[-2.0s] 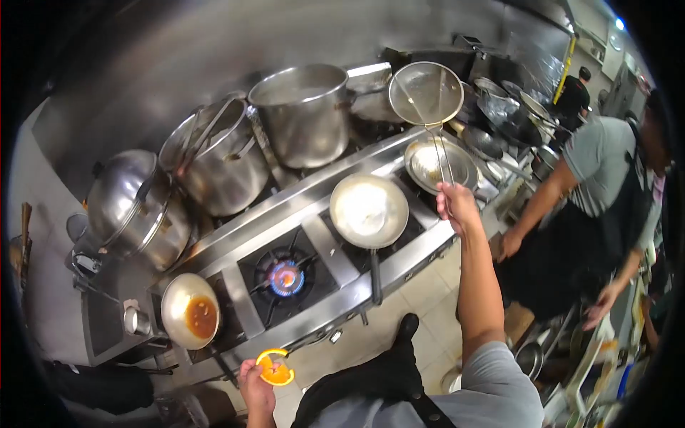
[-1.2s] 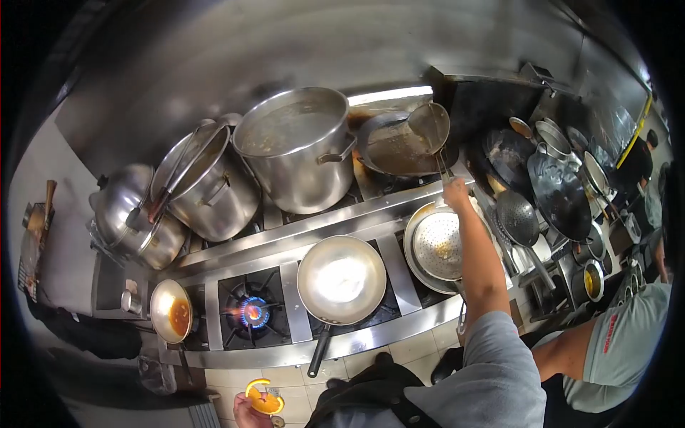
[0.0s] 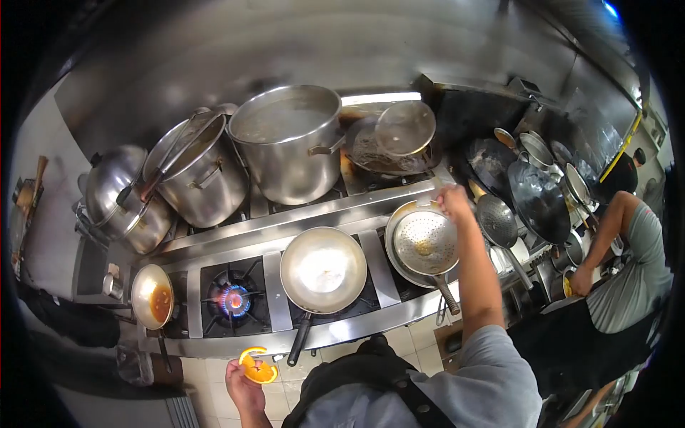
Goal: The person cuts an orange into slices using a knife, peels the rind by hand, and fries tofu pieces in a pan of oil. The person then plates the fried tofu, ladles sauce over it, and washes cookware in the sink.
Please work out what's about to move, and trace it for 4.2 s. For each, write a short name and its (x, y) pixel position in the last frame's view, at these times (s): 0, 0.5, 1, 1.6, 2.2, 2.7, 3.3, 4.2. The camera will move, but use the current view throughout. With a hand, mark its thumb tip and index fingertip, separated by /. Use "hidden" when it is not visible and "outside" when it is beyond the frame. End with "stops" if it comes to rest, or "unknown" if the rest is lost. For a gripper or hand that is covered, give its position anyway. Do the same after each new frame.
long-handled fine mesh skimmer: (406, 128) (419, 136) (390, 148) (388, 145) (471, 118) (461, 150) (449, 201) (434, 232)
orange slice with loose rind: (258, 367) (278, 369) (271, 371) (267, 366) (318, 342) (329, 350) (255, 422) outside
left hand: (240, 368)/(239, 363) (263, 372)/(260, 368) (255, 374)/(253, 370) (251, 366)/(249, 363) (301, 341)/(299, 339) (310, 349)/(309, 348) (242, 422)/(241, 419) outside
right hand: (441, 190)/(437, 193) (459, 181)/(461, 187) (445, 190)/(441, 194) (432, 223)/(437, 228) (488, 184)/(477, 196) (475, 180)/(470, 192) (463, 291)/(467, 301) (229, 375)/(230, 374)

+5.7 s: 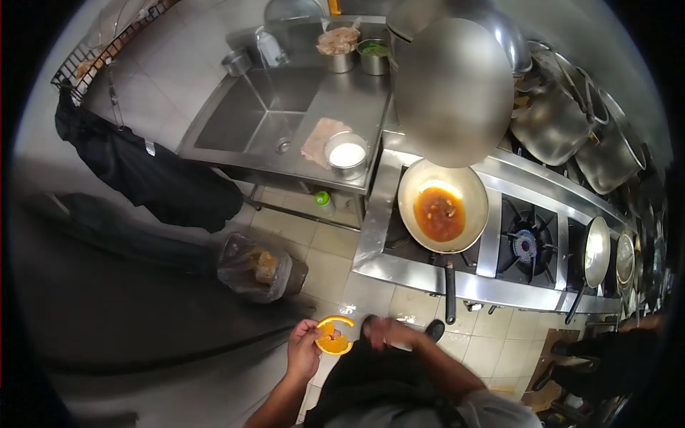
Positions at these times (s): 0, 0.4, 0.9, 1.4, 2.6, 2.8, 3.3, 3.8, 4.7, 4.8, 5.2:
orange slice with loose rind: (334, 338) (297, 362) (317, 325) (483, 412) outside outside outside outside outside outside outside
steel cup of white liquid: (346, 155) (347, 154) (389, 198) outside outside outside outside outside outside stops
left hand: (318, 332)/(319, 327) (279, 357)/(280, 353) (299, 319)/(307, 309) (510, 397)/(497, 404) outside outside outside outside outside stops
right hand: (374, 327)/(374, 332) (358, 156)/(357, 165) (409, 215)/(416, 216) outside unknown

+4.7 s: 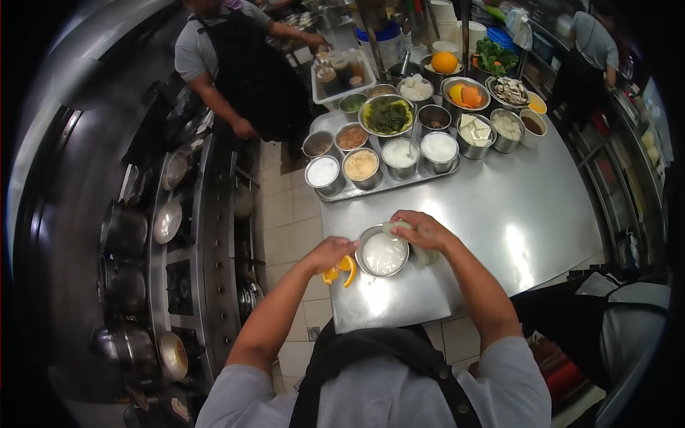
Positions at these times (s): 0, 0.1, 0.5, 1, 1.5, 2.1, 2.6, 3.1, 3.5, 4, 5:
orange slice with loose rind: (339, 271) (342, 263) (359, 270) (371, 288) (372, 288) (278, 301) (218, 303) (199, 250) (198, 214) (187, 197) (191, 249)
steel cup of white liquid: (382, 250) (383, 253) (387, 248) (393, 249) (393, 246) (389, 249) (338, 194) (307, 106) (319, 118) (307, 122) (307, 122)
light green cloth: (415, 242) (412, 241) (409, 264) (415, 270) (397, 292) (432, 251) stops
left hand: (358, 242)/(352, 257) (363, 239)/(355, 251) (364, 241)/(363, 253) (383, 263)/(384, 277) (388, 264)/(386, 281) (287, 277)/(288, 297) (219, 285)/(220, 298) (193, 247)/(199, 244) (192, 214)/(195, 209) (181, 199)/(185, 194) (185, 245)/(188, 240)
right hand: (395, 227)/(395, 221) (390, 229)/(389, 222) (407, 242)/(411, 233) (396, 285)/(424, 265) (398, 296)/(402, 275) (403, 260)/(402, 267) (354, 201)/(356, 213) (314, 104)/(318, 110) (326, 114)/(328, 122) (253, 126)/(263, 126) (118, 291)/(120, 301)

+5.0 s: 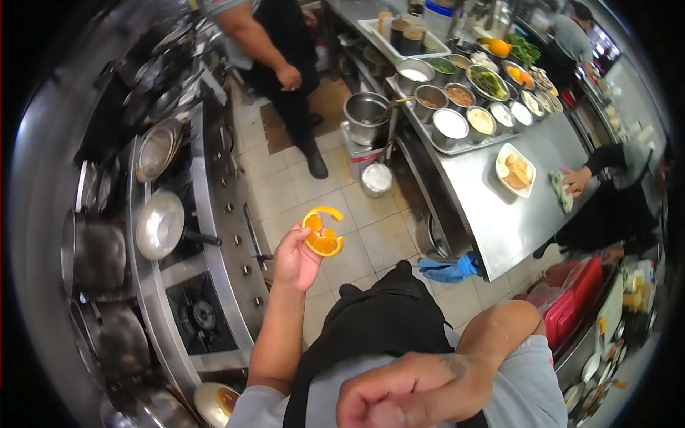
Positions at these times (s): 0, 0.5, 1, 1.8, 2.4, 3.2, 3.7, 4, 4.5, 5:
orange slice with loose rind: (322, 233) (357, 279) (359, 377) outside outside (313, 422) (282, 412) (280, 416) outside outside
black-handled pan with brown sauce: (217, 404) (217, 404) (217, 404) (217, 404) (217, 404) (217, 404) (224, 413) (223, 415) (222, 426) (214, 407)
long steel ladle: hidden hidden hidden hidden hidden (92, 393) (82, 371) (72, 385) (189, 427) (236, 420)
left hand: (305, 230)/(310, 219) (341, 279)/(341, 269) (346, 386)/(344, 376) outside outside (295, 419)/(293, 409) (263, 402)/(264, 398) (260, 408)/(262, 404) outside outside
right hand: (377, 407)/(357, 427) (365, 263)/(360, 253) (351, 352)/(347, 350) unknown

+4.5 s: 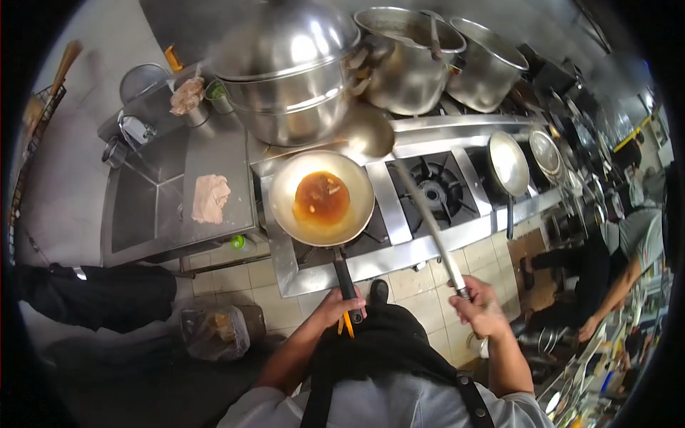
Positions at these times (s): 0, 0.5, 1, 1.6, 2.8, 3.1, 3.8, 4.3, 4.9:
orange slice with loose rind: (346, 323) (348, 357) (417, 398) outside outside outside outside outside outside
black-handled pan with brown sauce: (322, 198) (387, 215) (500, 300) (542, 395) (546, 395) (545, 400) (544, 413) (546, 406) (547, 390)
long steel ladle: (412, 193) (434, 279) (502, 386) outside outside outside outside outside outside
left hand: (363, 302)/(359, 302) (379, 344)/(373, 342) (445, 396)/(439, 392) outside outside outside outside outside outside
right hand: (452, 300)/(452, 289) (424, 359)/(429, 357) outside/(472, 426) unknown

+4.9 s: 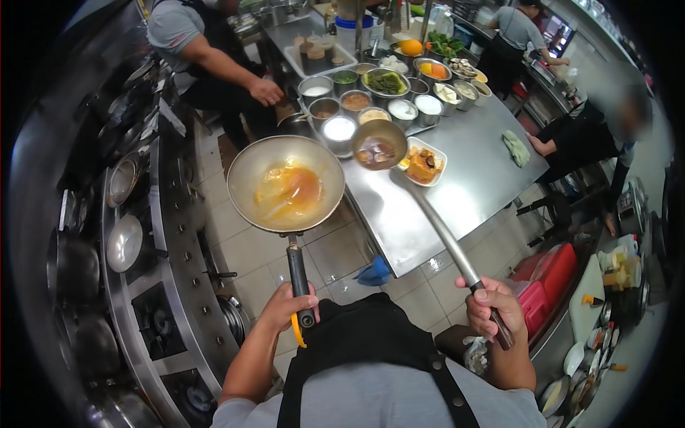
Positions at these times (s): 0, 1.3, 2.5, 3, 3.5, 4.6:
orange slice with loose rind: (298, 331) (302, 331) (321, 330) (312, 329) (313, 333) (306, 330)
black-handled pan with brown sauce: (286, 184) (299, 186) (329, 174) (332, 168) (326, 181) (314, 179)
long steel ladle: (428, 212) (459, 189) (468, 205) (409, 199) (395, 248) (482, 208)
left hand: (316, 299)/(313, 300) (321, 303)/(317, 302) (345, 300)/(341, 300) (340, 304)/(335, 304) (339, 309)/(332, 307) (329, 302)/(323, 299)
right hand: (480, 293)/(459, 284) (464, 258)/(462, 255) (474, 280)/(467, 268) (452, 276)/(455, 270) (468, 317)/(448, 310) (493, 270)/(486, 263)

